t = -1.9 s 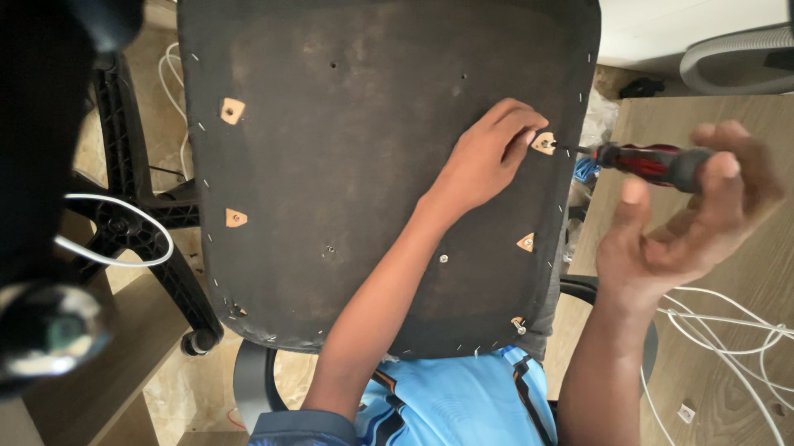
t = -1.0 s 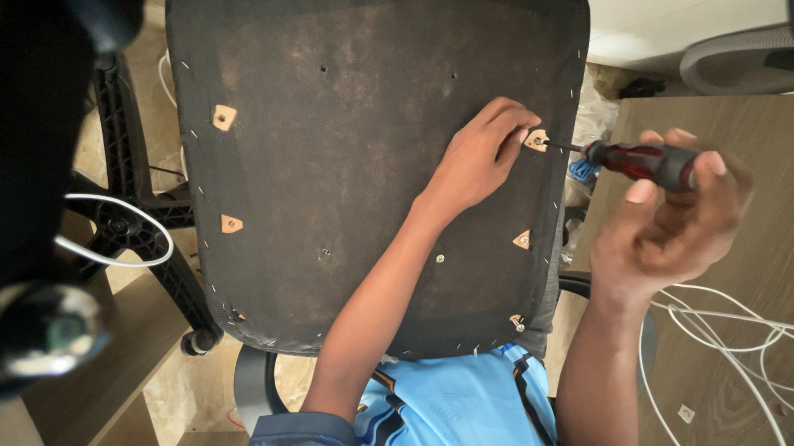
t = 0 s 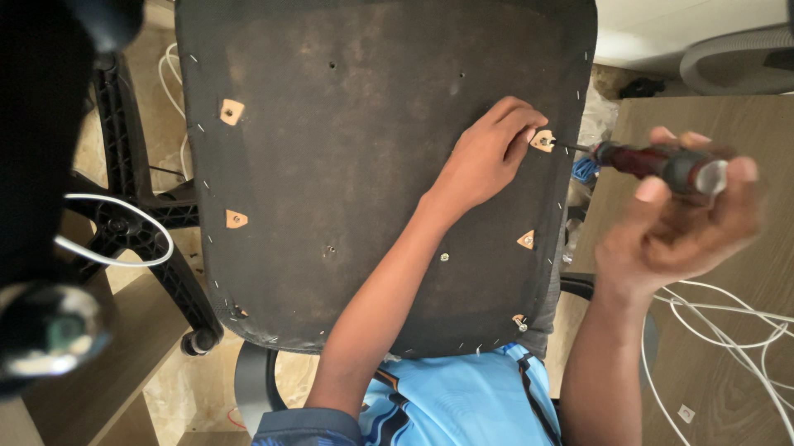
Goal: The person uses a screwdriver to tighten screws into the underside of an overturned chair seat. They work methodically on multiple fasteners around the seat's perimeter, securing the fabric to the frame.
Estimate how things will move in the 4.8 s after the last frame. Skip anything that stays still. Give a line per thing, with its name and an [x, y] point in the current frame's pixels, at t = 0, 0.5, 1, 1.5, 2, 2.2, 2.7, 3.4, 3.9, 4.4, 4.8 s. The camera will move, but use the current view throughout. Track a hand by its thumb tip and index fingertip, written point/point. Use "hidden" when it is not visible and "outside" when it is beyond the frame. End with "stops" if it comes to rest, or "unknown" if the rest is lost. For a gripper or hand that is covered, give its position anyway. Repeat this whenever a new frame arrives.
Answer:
red and black screwdriver: [645, 162] [640, 165] [644, 166] [637, 169] [637, 158] [651, 151] [638, 145] [637, 145] [637, 157] [624, 156] [634, 148]
right hand: [645, 174]/[718, 159] [643, 178]/[720, 167] [645, 182]/[710, 172] [640, 196]/[713, 179] [651, 171]/[727, 157] [670, 170]/[754, 148] [629, 167]/[718, 147] [637, 169]/[717, 144] [649, 173]/[723, 152] [618, 182]/[696, 160] [623, 169]/[712, 156]

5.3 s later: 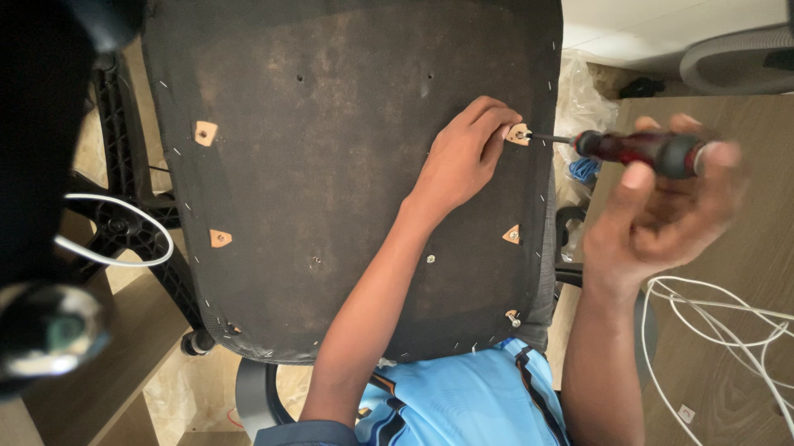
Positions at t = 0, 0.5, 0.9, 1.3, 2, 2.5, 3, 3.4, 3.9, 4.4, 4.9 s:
red and black screwdriver: [620, 147] [624, 143] [623, 139] [619, 149] [615, 154] [613, 155] [621, 152] [614, 156] [609, 162] [626, 181] [597, 168]
left hand: [504, 132]/[516, 119] [505, 131]/[515, 118] [505, 132]/[516, 119] [504, 133]/[515, 119] [505, 133]/[516, 120] [505, 133]/[516, 120] [505, 133]/[516, 122] [506, 135]/[517, 122] [529, 150]/[539, 130] stops
right hand: [634, 163]/[711, 147] [633, 164]/[715, 140] [628, 158]/[708, 136] [624, 167]/[711, 145] [621, 173]/[692, 160] [617, 168]/[690, 157] [622, 173]/[686, 158] [616, 175]/[683, 163] [630, 185]/[685, 148] [747, 197]/[707, 207] [707, 189]/[684, 176]

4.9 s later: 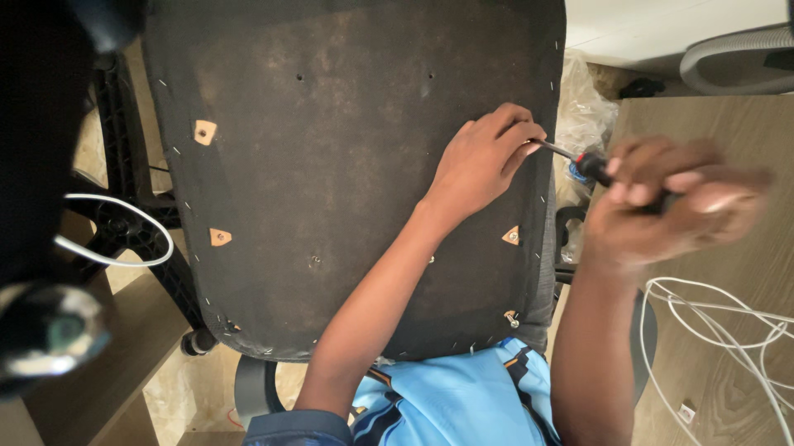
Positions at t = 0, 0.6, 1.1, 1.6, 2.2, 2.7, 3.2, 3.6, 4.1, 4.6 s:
red and black screwdriver: [600, 170] [639, 164] [640, 154] [637, 146] [649, 143] [655, 143] [646, 165] [624, 171] stops
left hand: [534, 148]/[539, 133] [535, 144]/[538, 133] [532, 149]/[538, 131] [535, 150]/[530, 134] [501, 110]/[517, 64] [488, 84]/[502, 71] [487, 88]/[501, 74] [484, 96]/[496, 85] [470, 103]/[484, 93] [475, 100]/[488, 92]
right hand: [711, 193]/[687, 179] [675, 162]/[789, 154] [667, 162]/[744, 160] [661, 166]/[734, 142] [663, 163]/[750, 145] [679, 158]/[775, 148] [676, 188]/[754, 175] [636, 195]/[711, 187] stops

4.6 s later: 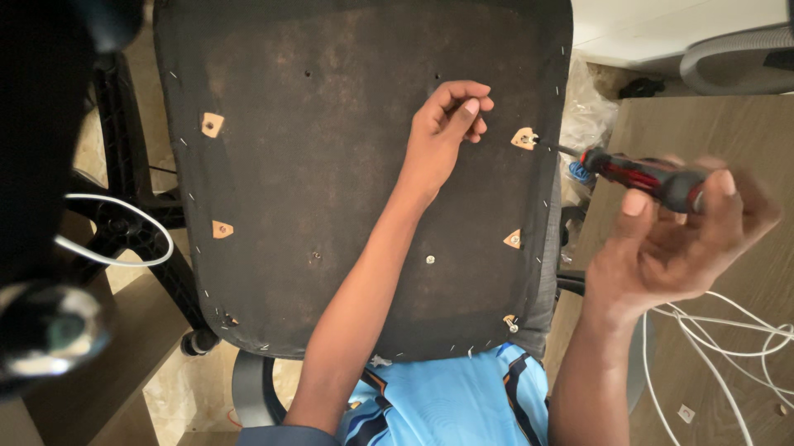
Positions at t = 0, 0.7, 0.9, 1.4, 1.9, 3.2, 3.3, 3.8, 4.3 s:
red and black screwdriver: [627, 173] [636, 190] [630, 194] [637, 187] [632, 175] [653, 164] [652, 168] [653, 171] [645, 163]
left hand: [475, 101]/[488, 93] [474, 110]/[487, 102] [476, 107]/[490, 99] [476, 102]/[489, 94] [461, 95]/[477, 91] [544, 146]/[532, 134] [544, 147]/[530, 135] [544, 148]/[542, 136] [542, 149]/[547, 127]
right hand: [635, 199]/[710, 187] [636, 218]/[716, 221] [640, 214]/[708, 220] [646, 208]/[733, 210] [643, 195]/[729, 193] [643, 194]/[765, 187] [650, 188]/[764, 191] [665, 200]/[763, 185] [654, 192]/[734, 168]

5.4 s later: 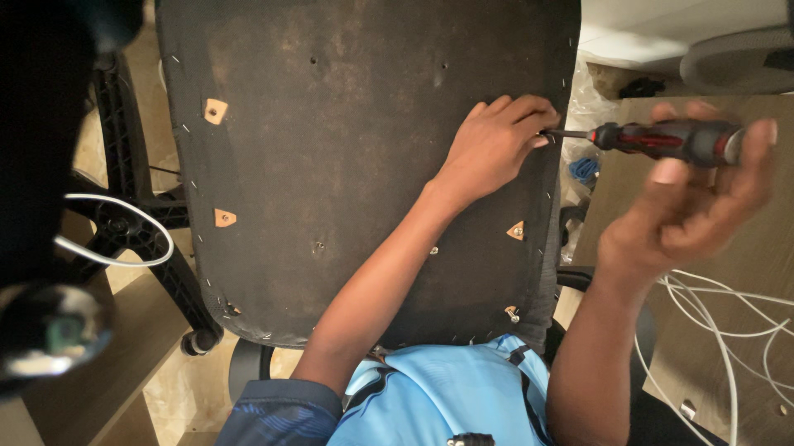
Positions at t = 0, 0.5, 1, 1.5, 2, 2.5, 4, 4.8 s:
red and black screwdriver: [648, 140] [645, 141] [644, 147] [653, 147] [642, 142] [639, 139] [630, 153] [624, 156]
right hand: [657, 161]/[743, 137] [656, 159]/[735, 140] [654, 163]/[745, 138] [658, 169]/[755, 149] [648, 164]/[733, 142] [653, 164]/[725, 139] [627, 172]/[713, 160] [642, 182]/[712, 160]

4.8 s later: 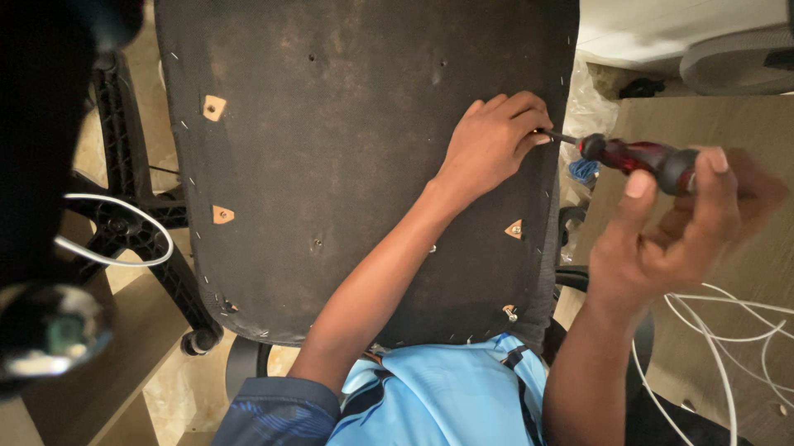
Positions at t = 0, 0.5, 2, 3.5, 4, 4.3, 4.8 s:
red and black screwdriver: [627, 156] [636, 150] [631, 153] [641, 161] [645, 152] stops
black fabric chair seat: [370, 162] [370, 161] [373, 161] [382, 159] stops
left hand: [544, 138]/[542, 128] [546, 142]/[547, 122] [553, 139]/[547, 127] [558, 143]/[554, 135] [561, 144]/[550, 130] [558, 145]/[554, 131] [543, 139]/[564, 132]
right hand: [644, 182]/[716, 160] [626, 165]/[709, 150] [638, 174]/[707, 154] [642, 172]/[735, 167] [656, 171]/[740, 161] [651, 168]/[740, 144] [634, 172]/[732, 149]

